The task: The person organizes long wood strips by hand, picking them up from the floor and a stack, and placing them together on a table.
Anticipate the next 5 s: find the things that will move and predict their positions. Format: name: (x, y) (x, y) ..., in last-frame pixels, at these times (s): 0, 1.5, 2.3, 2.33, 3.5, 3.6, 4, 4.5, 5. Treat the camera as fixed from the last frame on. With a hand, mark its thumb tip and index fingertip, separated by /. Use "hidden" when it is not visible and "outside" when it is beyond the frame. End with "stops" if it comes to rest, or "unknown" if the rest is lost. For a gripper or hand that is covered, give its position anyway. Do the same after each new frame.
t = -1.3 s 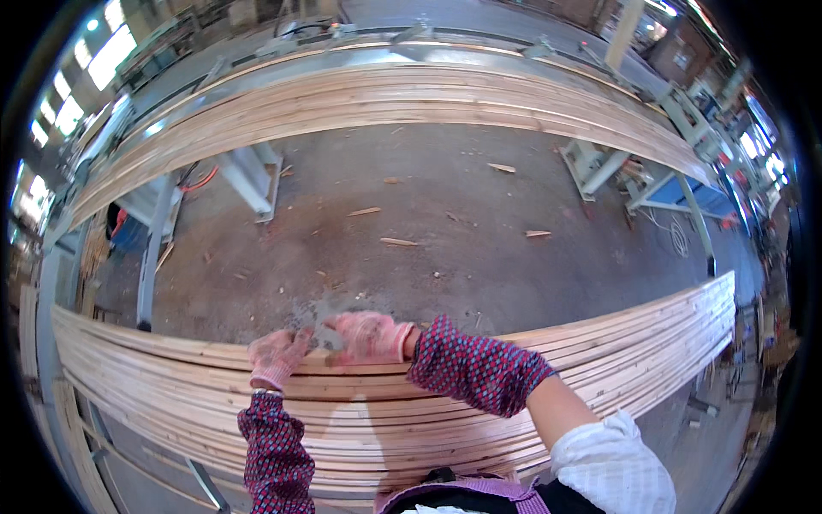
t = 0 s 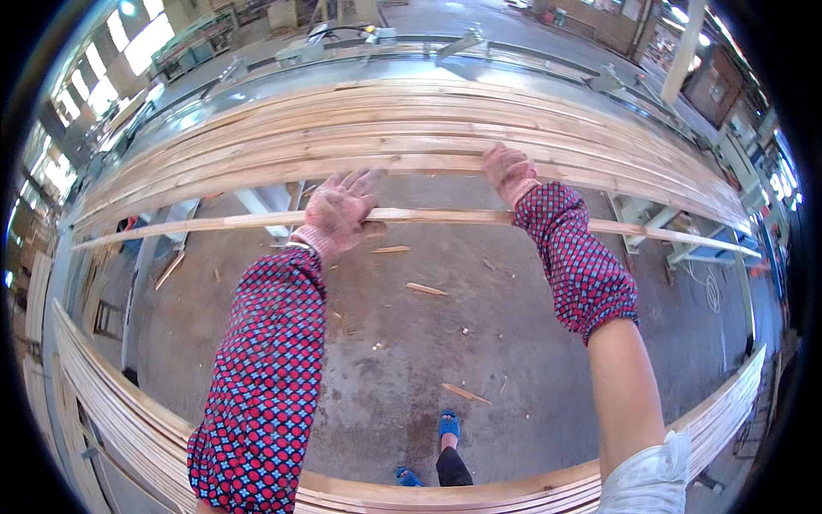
bundle of long wood strips: (411, 154) (387, 200) (372, 199) (373, 200) (510, 225) (514, 230) (518, 261) (570, 267) (564, 268)
left hand: (385, 226)/(376, 202) (384, 219)/(374, 167) (384, 229)/(377, 164) (384, 229)/(378, 165) (366, 259)/(373, 185) (365, 263)/(370, 189) (361, 282)/(371, 213) (346, 283)/(365, 215) (348, 275)/(368, 212)
right hand: (491, 171)/(500, 160) (480, 154)/(487, 158) (463, 115)/(466, 106) (465, 114)/(467, 102) (424, 210)/(454, 209) (427, 215)/(457, 212) (423, 242)/(453, 239) (425, 280)/(435, 230) (422, 288)/(437, 225)

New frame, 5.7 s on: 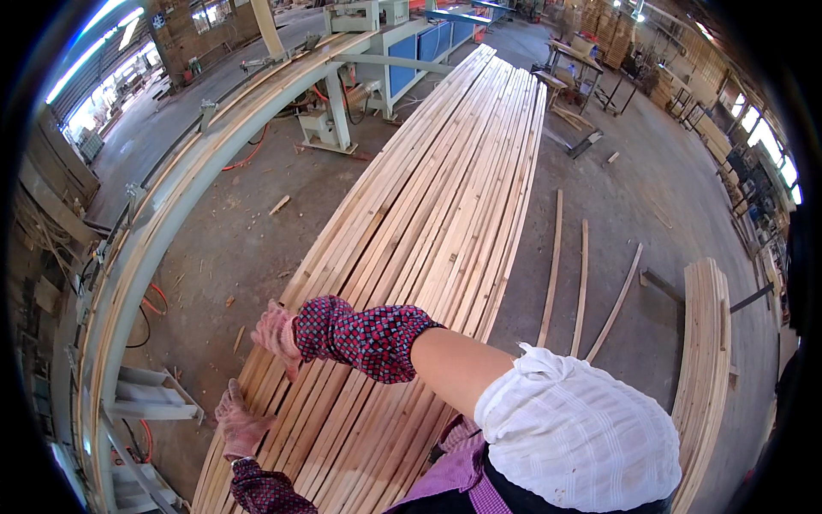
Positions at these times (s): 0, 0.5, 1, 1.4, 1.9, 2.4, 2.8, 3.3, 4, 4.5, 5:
bundle of long wood strips: (340, 251) (337, 266) (361, 238) (373, 249) (380, 246) (335, 270) (335, 270) (335, 270) hidden hidden hidden
finger-jointed wood strip: (619, 303) (619, 303) (619, 303) (619, 303) (619, 303) (619, 303) (619, 303) (619, 303) (619, 303) (541, 401) (532, 411)
left hand: (271, 420)/(229, 381) (273, 416)/(231, 381) (279, 405)/(247, 392) (302, 407)/(268, 402) (293, 392)/(264, 389) (275, 397)/(244, 394) (390, 504)/(361, 513) (501, 504)/(486, 506) (483, 452)/(477, 452) (451, 445)/(445, 442) (433, 486)/(432, 483)
right hand: (298, 377)/(269, 337) (298, 376)/(265, 337) (309, 312)/(313, 286) (326, 323)/(328, 296) (334, 295)/(335, 278) (564, 426)/(563, 425) (584, 426)/(582, 422) (592, 418)/(589, 414) (545, 385)/(542, 373) (540, 381)/(535, 368) (543, 401)/(538, 395)

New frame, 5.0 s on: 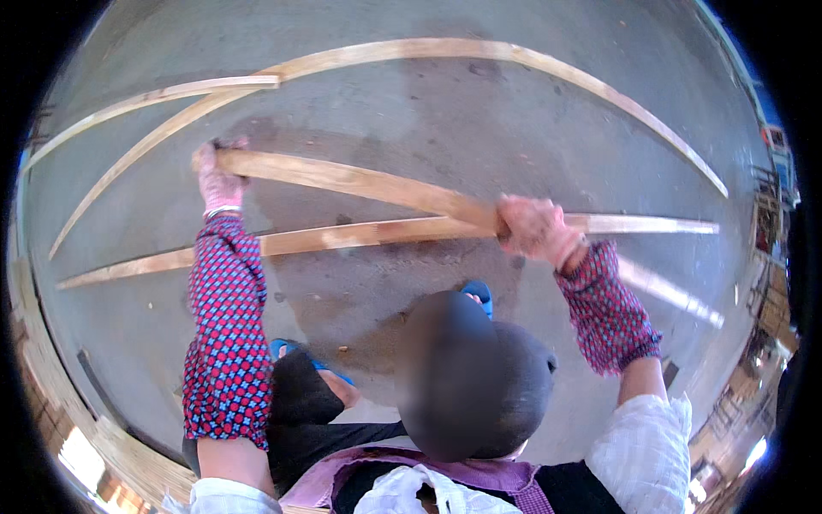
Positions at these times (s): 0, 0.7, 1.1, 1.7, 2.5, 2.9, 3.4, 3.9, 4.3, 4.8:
finger-jointed wood strip: (475, 212) (434, 177) (485, 195) (484, 158) (487, 186) (455, 173) (459, 177) (460, 149) (475, 166) (495, 174)
left hand: (211, 143)/(221, 143) (186, 191)/(203, 178) (190, 198)/(208, 186) (214, 186)/(221, 171) (282, 192)/(292, 188) (246, 194)/(260, 168) (228, 191)/(242, 183) (257, 166)/(268, 184) (255, 174)/(270, 157) (225, 172)/(247, 159)
right hand: (504, 240)/(507, 220) (436, 192)/(447, 165) (412, 207)/(428, 185) (226, 200)/(239, 169) (504, 157)/(526, 119) (481, 166)/(501, 131) (511, 194)/(511, 165) (413, 163)/(418, 142) (283, 188)/(290, 164) (526, 146)/(544, 127)

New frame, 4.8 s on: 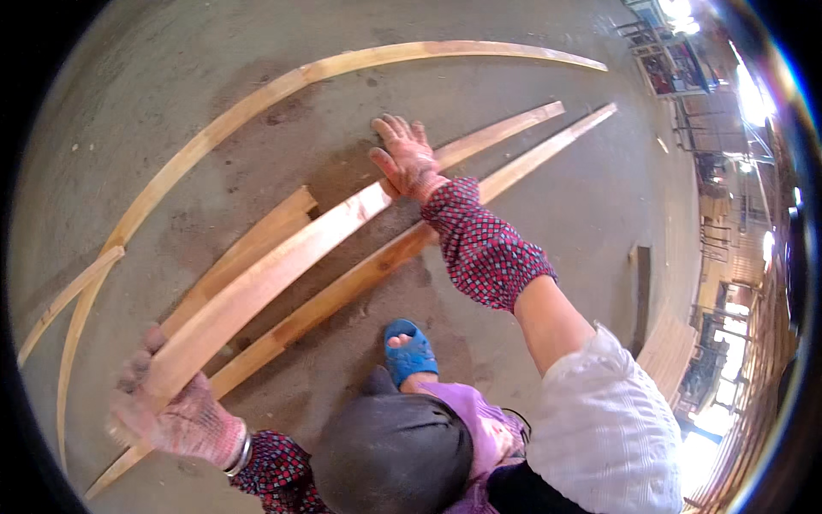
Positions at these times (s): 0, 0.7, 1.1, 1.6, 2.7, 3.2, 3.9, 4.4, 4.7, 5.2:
finger-jointed wood strip: (347, 218) (359, 209) (222, 304) (312, 209) (282, 230) (283, 211) (275, 189) (229, 252) (206, 270) (233, 238)
left hand: (126, 387)/(133, 362) (126, 371)/(129, 359) (120, 368)/(126, 351) (135, 362)/(140, 372) (189, 360)/(163, 326) (181, 354)/(156, 321) (174, 323)/(145, 281) (204, 309)/(150, 279) (187, 326)/(135, 323) (158, 273)/(129, 273)
right hand: (373, 156)/(381, 123) (390, 207)/(384, 173) (428, 181)/(426, 152) (211, 332)/(200, 298) (200, 319)/(198, 312) (196, 311)/(190, 307) (179, 266)/(189, 240) (205, 243)/(211, 238) (223, 277)/(202, 232) (261, 250)/(221, 201)

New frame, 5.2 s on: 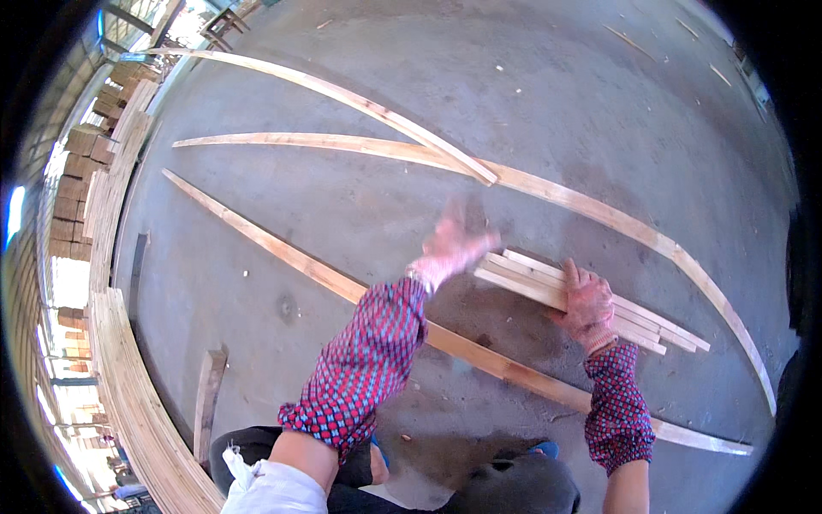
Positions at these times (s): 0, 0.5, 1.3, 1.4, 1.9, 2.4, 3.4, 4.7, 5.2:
finger-jointed wood strip: (347, 96) (343, 99) (270, 9) (255, 11) (369, 180) (428, 309) (444, 318) (335, 254) (279, 247)
pair of short wood pieces: hidden hidden hidden hidden hidden hidden hidden (515, 350) (514, 369)
left hand: (492, 236)/(460, 200) (424, 123)/(425, 124) (410, 14)/(422, 36) (346, 0)/(375, 20) (365, 132)/(374, 139) (351, 243)/(351, 255) (378, 262)/(357, 267) (358, 248)/(340, 252) (349, 247)/(353, 254)
right hand: (550, 315)/(571, 261) (560, 294)/(588, 250) (498, 101)/(498, 86) (509, 105)/(509, 85) (657, 413)/(665, 391) (613, 401)/(621, 382) (622, 411)/(628, 407) (580, 400)/(583, 387) (577, 395)/(579, 384)

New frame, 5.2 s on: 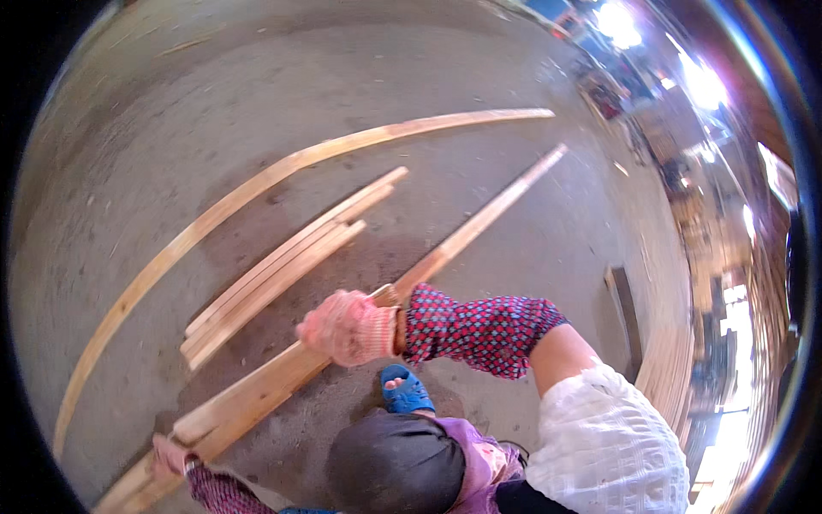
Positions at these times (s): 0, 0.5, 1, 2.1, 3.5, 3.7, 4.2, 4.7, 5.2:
finger-jointed wood strip: (135, 482) (146, 481) (158, 476) (192, 416) (186, 441) (166, 448) (159, 440) (210, 400) (203, 409)
pair of short wood pieces: (270, 379) (287, 345) (310, 310) (278, 315) stops
left hand: (153, 428)/(162, 428) (166, 430)/(166, 426) (201, 419)/(206, 444) (224, 395)/(223, 408) (132, 429)/(137, 429) (118, 442)/(127, 457) (194, 408)/(196, 433) (292, 374)/(285, 375) (165, 396)/(152, 423)
right hand: (336, 330)/(327, 323) (292, 304)/(295, 306) (360, 304)/(336, 278) (322, 346)/(303, 322) (350, 325)/(329, 311) (362, 335)/(334, 317) (380, 297)/(350, 268) (347, 299)/(337, 270) (325, 387)/(303, 366)

